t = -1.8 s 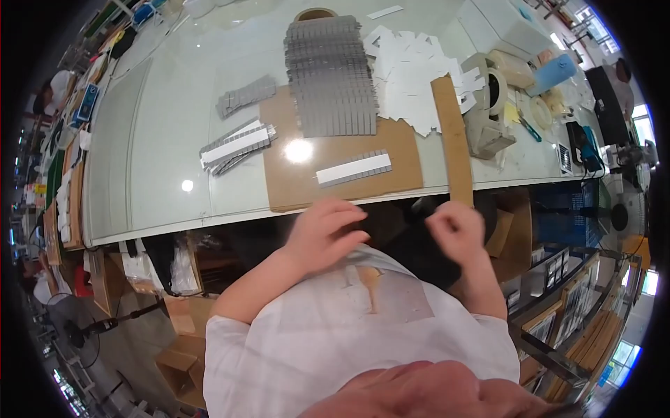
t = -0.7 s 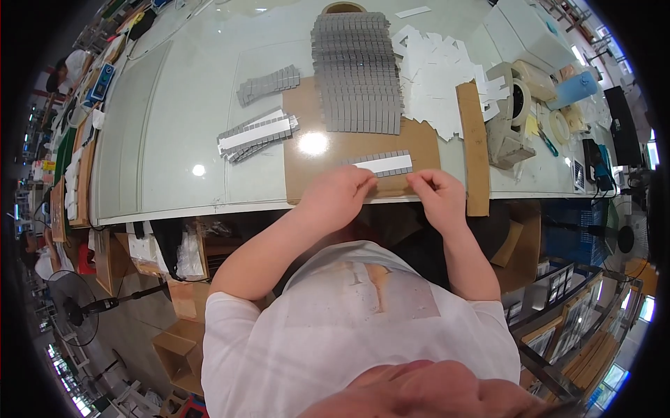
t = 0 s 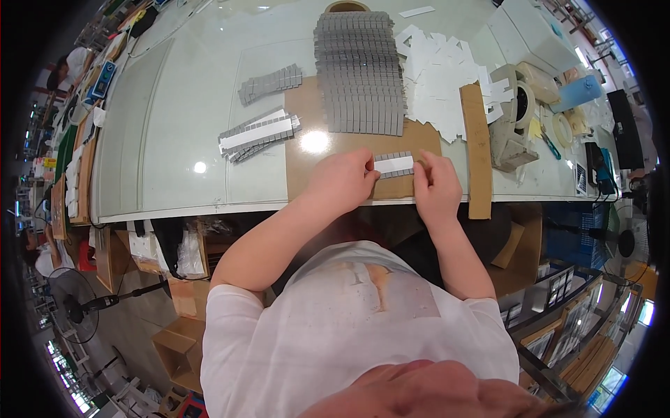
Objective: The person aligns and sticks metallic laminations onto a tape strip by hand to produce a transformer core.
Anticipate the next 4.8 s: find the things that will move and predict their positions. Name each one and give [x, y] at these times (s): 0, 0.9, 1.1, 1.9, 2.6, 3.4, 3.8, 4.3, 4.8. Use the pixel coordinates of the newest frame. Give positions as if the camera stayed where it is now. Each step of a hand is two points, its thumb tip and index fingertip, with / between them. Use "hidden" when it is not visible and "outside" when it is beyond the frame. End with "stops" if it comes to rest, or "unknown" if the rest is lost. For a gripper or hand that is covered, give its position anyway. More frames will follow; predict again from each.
gray lamination row with white strip: [381, 165] [381, 165] [381, 165] [381, 165] [381, 165] [381, 165] [381, 165] [381, 165] [292, 167]
left hand: [375, 175]/[363, 172] [335, 203]/[338, 183] [351, 214]/[351, 182] [351, 210]/[353, 187] [351, 208]/[353, 184] [353, 207]/[354, 183] [353, 207]/[353, 183] [353, 220]/[354, 203] [268, 185]/[277, 193]
right hand: [411, 168]/[419, 159] [389, 194]/[399, 170] [363, 203]/[366, 176] [530, 145]/[528, 143] [527, 172]/[531, 169] [374, 187]/[358, 179] [369, 195]/[360, 182] [389, 190]/[400, 168] [403, 146]/[406, 137]

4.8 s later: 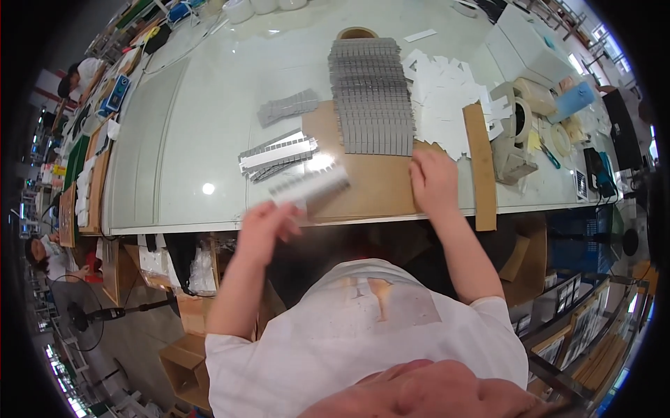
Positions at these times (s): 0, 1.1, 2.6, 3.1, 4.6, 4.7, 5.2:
gray lamination row with white strip: [310, 188] [274, 152] stops
white paper strip: hidden hidden [394, 236] [385, 221] [408, 225] [407, 224] [397, 220]
left hand: [288, 204]/[295, 212] [369, 231]/[370, 197] [376, 229]/[379, 209] [378, 227]/[379, 206] [365, 233]/[370, 219] [364, 234]/[368, 220] [389, 228]/[393, 207]
right hand: [412, 166]/[414, 157] [474, 202]/[482, 192] [402, 222]/[403, 219] [392, 219]/[394, 216] [414, 214]/[415, 211] [415, 214]/[417, 211] [408, 216]/[410, 213]

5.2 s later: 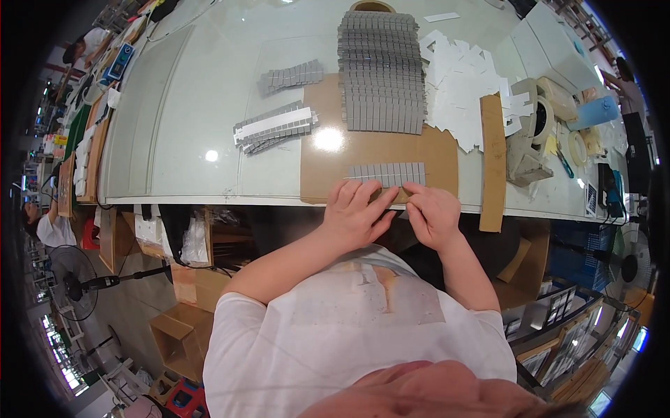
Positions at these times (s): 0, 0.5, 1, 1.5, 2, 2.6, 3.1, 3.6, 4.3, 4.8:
white paper strip: [398, 207] [398, 207] [404, 213] [369, 206] [363, 206] [381, 219] [410, 210] [407, 211] stops
left hand: [388, 214]/[395, 192] [387, 214]/[395, 193] [349, 209]/[352, 195] [353, 208]/[357, 191] [355, 207]/[360, 189] [353, 207]/[359, 190] [355, 209]/[361, 191] [400, 217]/[409, 191] stops
right hand: [410, 204]/[412, 202] [410, 204]/[412, 201] [412, 205]/[413, 203] [385, 220]/[386, 214] [374, 216]/[375, 210] [395, 216]/[392, 208] [440, 196]/[436, 191] [423, 201]/[420, 196] stops

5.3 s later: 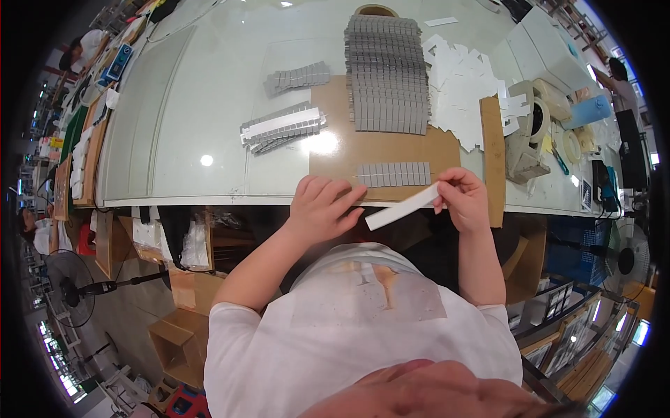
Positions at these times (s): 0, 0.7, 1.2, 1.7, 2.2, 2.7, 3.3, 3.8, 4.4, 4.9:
white paper strip: [403, 208] [394, 173] stops
left hand: [356, 209]/[360, 192] [360, 209]/[366, 188] [360, 208]/[365, 187] [357, 208]/[364, 188] [373, 220]/[382, 198] [402, 222]/[411, 189] [401, 221]/[411, 189] [396, 222]/[408, 193] [360, 214]/[366, 192] [360, 213]/[365, 190]
right hand: [439, 185]/[439, 178] [430, 166]/[429, 163] [427, 165]/[428, 162] [434, 170]/[435, 165] [429, 193]/[434, 177] [416, 199]/[419, 175] [416, 199]/[418, 176] [423, 198]/[427, 177] [398, 205]/[398, 183] unknown

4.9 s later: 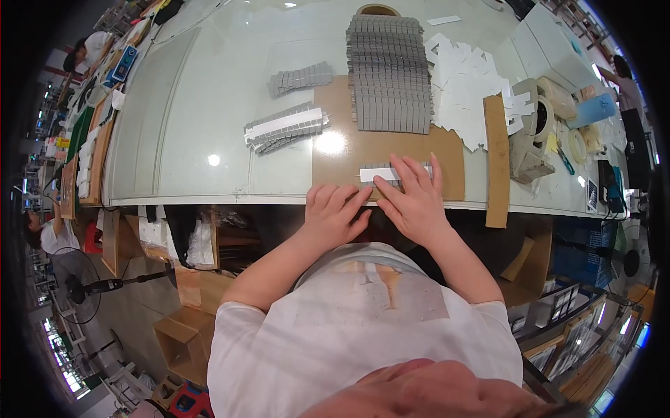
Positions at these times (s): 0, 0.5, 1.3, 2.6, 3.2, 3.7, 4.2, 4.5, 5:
left hand: [364, 212]/[369, 189] [367, 210]/[373, 189] [357, 211]/[363, 193] [393, 181]/[383, 176] [392, 181]/[380, 178] [365, 204]/[370, 179] [366, 217]/[371, 185] [358, 213]/[367, 191] [362, 214]/[371, 194]

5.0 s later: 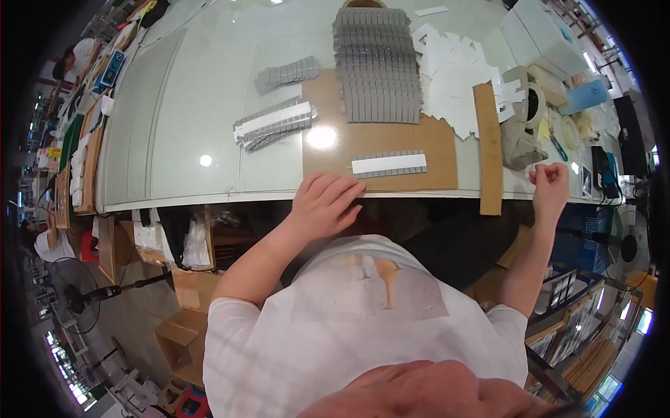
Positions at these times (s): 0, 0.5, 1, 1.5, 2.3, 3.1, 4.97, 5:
gray lamination row: [388, 163] [388, 163] [388, 163] [388, 163] [388, 163] [330, 194] [267, 120] [267, 120]
white paper strip: [388, 163] [388, 163] [388, 163] [388, 163] [388, 163] [330, 193] [267, 119] [267, 119]
left hand: [355, 206]/[363, 186] [359, 204]/[365, 179] [360, 203]/[365, 180] [361, 203]/[363, 179] [359, 202]/[365, 180] [308, 199]/[316, 204] [355, 204]/[356, 177] [354, 205]/[356, 178]
right hand: [539, 167]/[544, 167] [410, 199]/[410, 194] [387, 185]/[370, 175] [384, 187]/[368, 177] [368, 196]/[371, 172] [384, 185]/[385, 171] [436, 195]/[443, 181] [437, 197]/[442, 183]

